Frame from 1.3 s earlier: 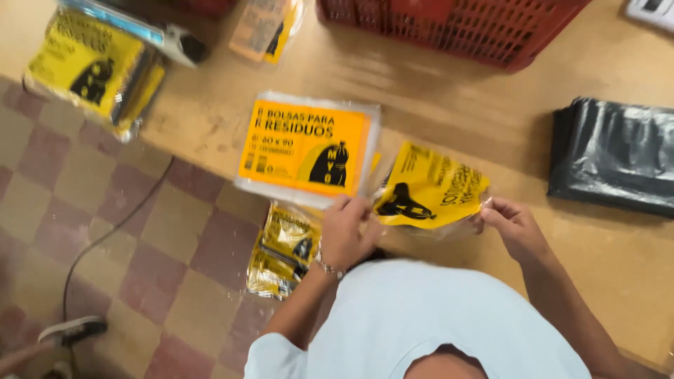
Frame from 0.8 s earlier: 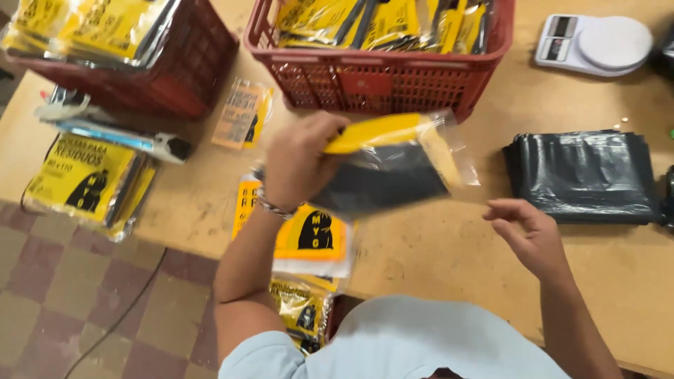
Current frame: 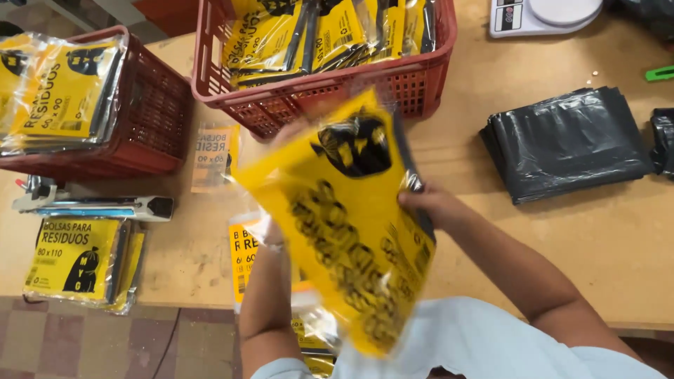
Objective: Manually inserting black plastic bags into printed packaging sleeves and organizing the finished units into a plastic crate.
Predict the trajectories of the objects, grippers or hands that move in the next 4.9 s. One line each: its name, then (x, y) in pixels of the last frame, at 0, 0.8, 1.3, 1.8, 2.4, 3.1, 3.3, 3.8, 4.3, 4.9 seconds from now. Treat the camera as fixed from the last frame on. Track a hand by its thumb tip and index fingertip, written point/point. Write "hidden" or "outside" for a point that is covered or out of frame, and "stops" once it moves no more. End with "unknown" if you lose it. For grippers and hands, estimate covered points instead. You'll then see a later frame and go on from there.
folded black plastic bags: hidden (548, 147) (529, 148) (498, 171) (422, 264) (353, 246) (325, 276) (315, 293) (308, 294) (345, 247)
empty yellow printed sleeve: (263, 261) (263, 261) (263, 261) (263, 261) (269, 258) (211, 284) (240, 261) (265, 255) (258, 258) (284, 222)
left hand: (312, 147)/(327, 145) (334, 210)/(339, 199) (403, 240)/(409, 243) (384, 243)/(398, 246) (337, 242)/(317, 237) (227, 270)/(233, 272) (268, 262)/(269, 260) (244, 297)/(240, 300) (239, 298)/(241, 296) (295, 230)/(271, 223)
right hand: (395, 200)/(383, 191) (545, 201)/(541, 173) (519, 183)/(529, 182) (506, 186)/(504, 179) (433, 251)/(434, 235) (367, 231)/(364, 223) (312, 247)/(311, 240) (306, 261)/(304, 248) (298, 263)/(298, 250) (352, 233)/(351, 223)

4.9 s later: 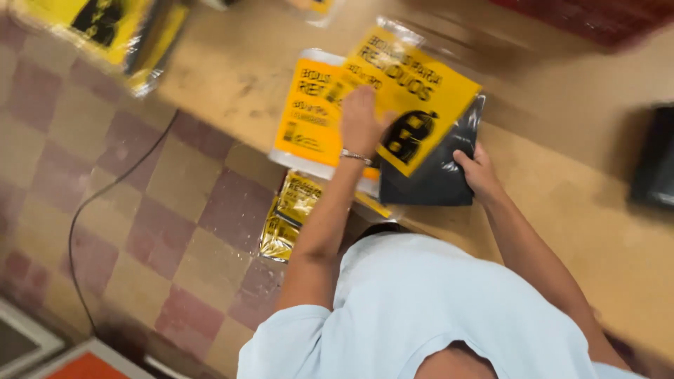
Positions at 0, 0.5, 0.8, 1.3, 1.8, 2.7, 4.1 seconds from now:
folded black plastic bags: (434, 160) (560, 233) (528, 222) (562, 222) (540, 210) (549, 204) (528, 201)
empty yellow printed sleeve: (405, 97) (481, 89) (473, 99) (478, 100) (473, 95) (466, 91) (467, 81)
left hand: (394, 112)/(372, 89) (479, 156)/(481, 141) (500, 141)/(494, 141) (505, 148)/(502, 144) (494, 137)/(494, 138) (490, 140)/(492, 141) (487, 136)/(483, 136)
right hand: (454, 150)/(455, 139) (588, 249)/(591, 239) (555, 233)/(559, 226) (588, 239)/(595, 230) (562, 219)/(565, 208) (571, 214)/(572, 204) (557, 211)/(562, 195)

